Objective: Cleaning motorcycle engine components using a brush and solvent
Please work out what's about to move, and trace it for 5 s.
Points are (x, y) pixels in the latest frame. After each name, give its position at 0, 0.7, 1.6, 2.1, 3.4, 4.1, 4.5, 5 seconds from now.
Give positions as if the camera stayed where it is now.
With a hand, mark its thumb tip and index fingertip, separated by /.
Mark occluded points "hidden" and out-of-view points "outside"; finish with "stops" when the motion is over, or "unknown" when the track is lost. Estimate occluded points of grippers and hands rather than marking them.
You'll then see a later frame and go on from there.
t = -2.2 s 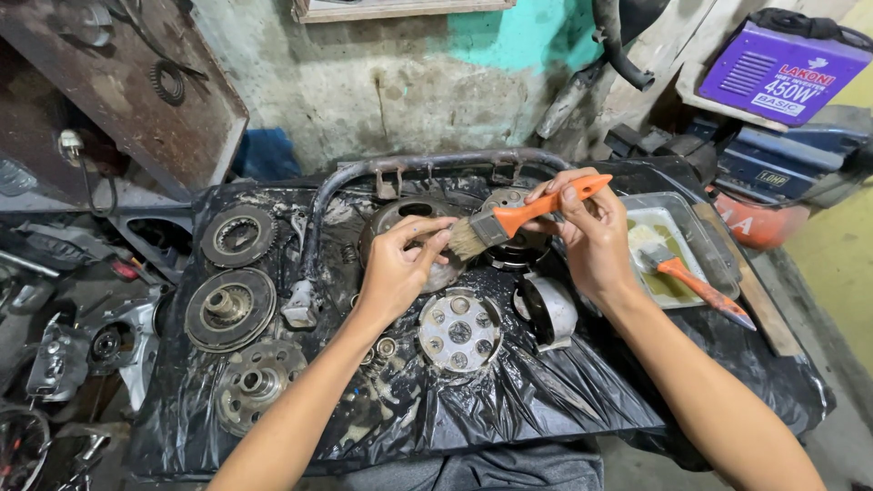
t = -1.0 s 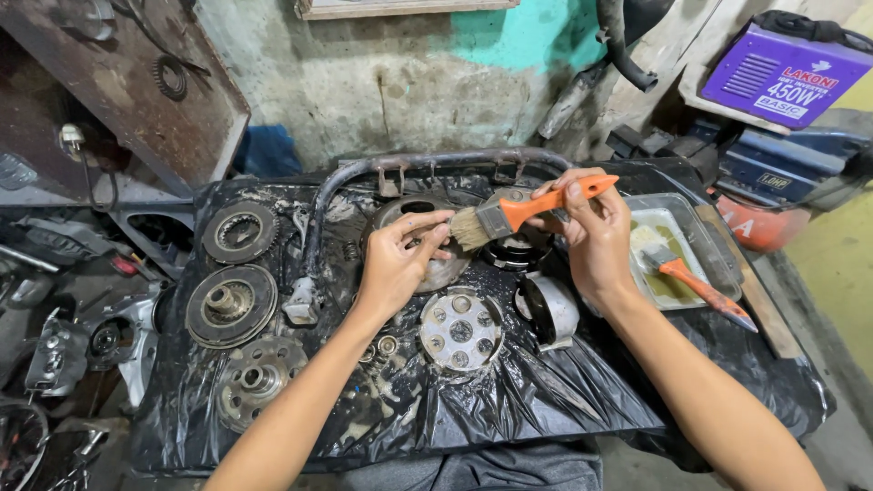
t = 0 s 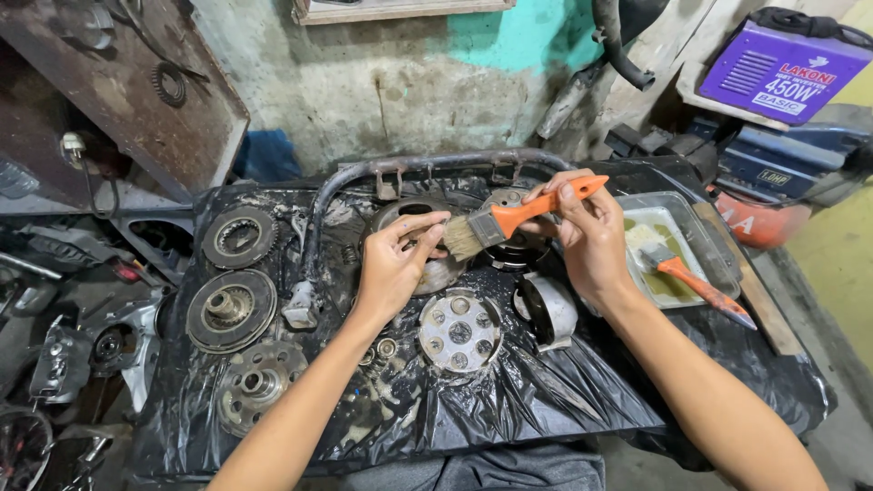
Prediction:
orange-handled paintbrush: (521, 214) (521, 213) (526, 196) (667, 120) (673, 65) (716, 75) (730, 89) (706, 104)
small metal spring cap: (442, 229) (443, 229) (455, 237) (449, 197) (488, 104) (494, 128) (492, 135) (488, 138)
left hand: (442, 228)/(445, 214) (443, 228)/(445, 212) (446, 242)/(466, 222) (440, 201)/(462, 182) (471, 120)/(483, 95) (476, 139)/(496, 111) (473, 142)/(496, 119) (475, 148)/(496, 119)
right hand: (564, 182)/(550, 190) (564, 181)/(549, 188) (542, 163)/(541, 145) (735, 61)/outside (724, 20)/outside (790, 40)/(835, 5) (791, 73)/(849, 31) (795, 79)/(825, 40)

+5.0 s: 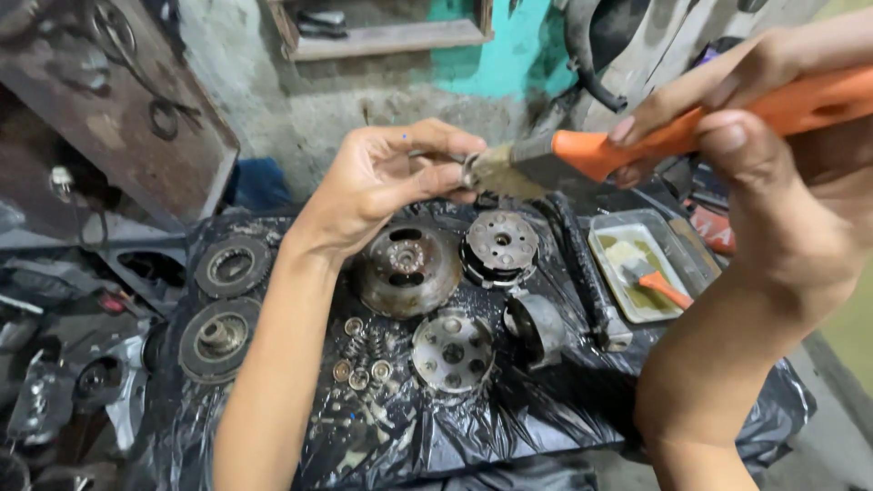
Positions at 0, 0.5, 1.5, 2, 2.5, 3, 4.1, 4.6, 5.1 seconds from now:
orange-handled paintbrush: (657, 140) (636, 131) (644, 135) (638, 122) (624, 151) (636, 152) (638, 132) (644, 145) (645, 145)
small metal spring cap: (472, 169) (467, 162) (466, 155) (457, 152) (461, 154) (463, 158) (457, 154) (461, 160) (467, 160)
left hand: (461, 178)/(479, 152) (458, 171)/(473, 146) (455, 170)/(467, 144) (446, 161)/(459, 138) (447, 167)/(460, 141) (449, 168)/(461, 143) (448, 168)/(457, 114) (446, 169)/(455, 101) (455, 178)/(466, 145)
right hand: (725, 122)/(749, 88) (683, 112)/(665, 142) (670, 125)/(726, 96) (669, 120)/(683, 90) (633, 163)/(641, 137) (651, 154)/(650, 140) (682, 132)/(663, 120) (666, 155)/(660, 140) (667, 154)/(659, 142)

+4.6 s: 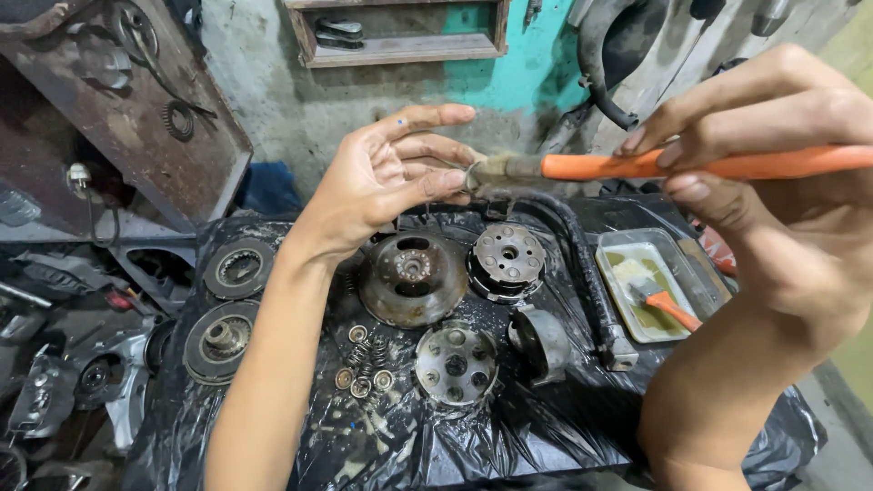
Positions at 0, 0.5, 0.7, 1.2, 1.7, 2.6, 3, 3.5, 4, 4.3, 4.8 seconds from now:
orange-handled paintbrush: (657, 166) (659, 167) (656, 162) (655, 151) (654, 160) (657, 167) (659, 152) (652, 153) (640, 154) (642, 133) (648, 130)
left hand: (459, 182)/(471, 117) (467, 191)/(479, 160) (471, 193)/(483, 159) (472, 175)/(450, 70) (482, 193)/(460, 78) (472, 182)/(460, 79) (468, 184)/(457, 71) (471, 181)/(473, 111) (467, 183)/(460, 87) stops
right hand: (680, 178)/(674, 162) (681, 176)/(673, 164) (683, 172)/(675, 154) (683, 150)/(673, 139) (697, 164)/(676, 148) (715, 168)/(685, 158) (685, 148)/(676, 138) (679, 147)/(684, 132) (670, 148)/(677, 131) (667, 131)/(683, 107) (687, 133)/(699, 110)

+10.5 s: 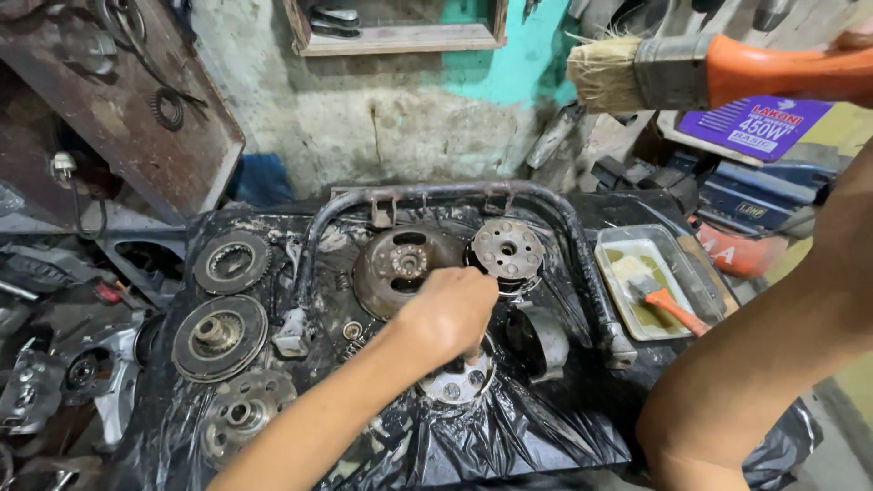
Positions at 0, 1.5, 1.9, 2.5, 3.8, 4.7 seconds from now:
orange-handled paintbrush: hidden hidden hidden (681, 116) (686, 107) (655, 110)
small metal spring cap: (352, 330) (352, 330) (352, 330) (354, 328) (470, 128) (447, 120)
left hand: (471, 353)/(470, 335) (393, 305)/(385, 281) (368, 303)/(363, 294) (347, 323)/(354, 328) (471, 150)/(474, 115) (444, 143)/(446, 104)

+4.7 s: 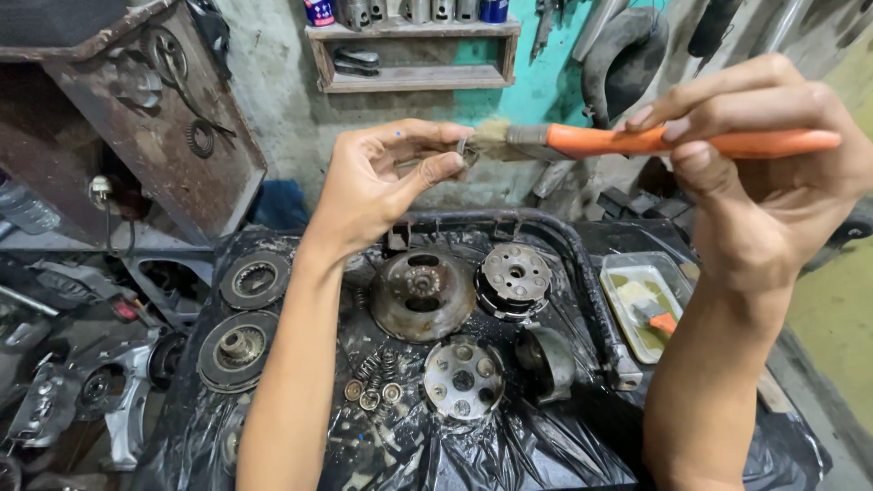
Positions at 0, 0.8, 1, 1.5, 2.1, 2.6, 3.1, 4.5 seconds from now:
orange-handled paintbrush: (638, 140) (644, 145) (641, 160) (653, 155) (652, 164) (634, 174) (637, 160) (643, 157)
small metal spring cap: (465, 149) (472, 152) (474, 156) (480, 158) (479, 168) stops
left hand: (463, 167)/(465, 135) (471, 170)/(475, 143) (472, 173)/(478, 144) (476, 175)/(484, 149) (475, 181)/(483, 156) stops
right hand: (690, 149)/(694, 135) (687, 148)/(694, 138) (689, 158)/(691, 144) (704, 154)/(711, 139) (717, 156)/(720, 140) (712, 159)/(709, 148) (717, 148)/(706, 140) (717, 146)/(702, 146)

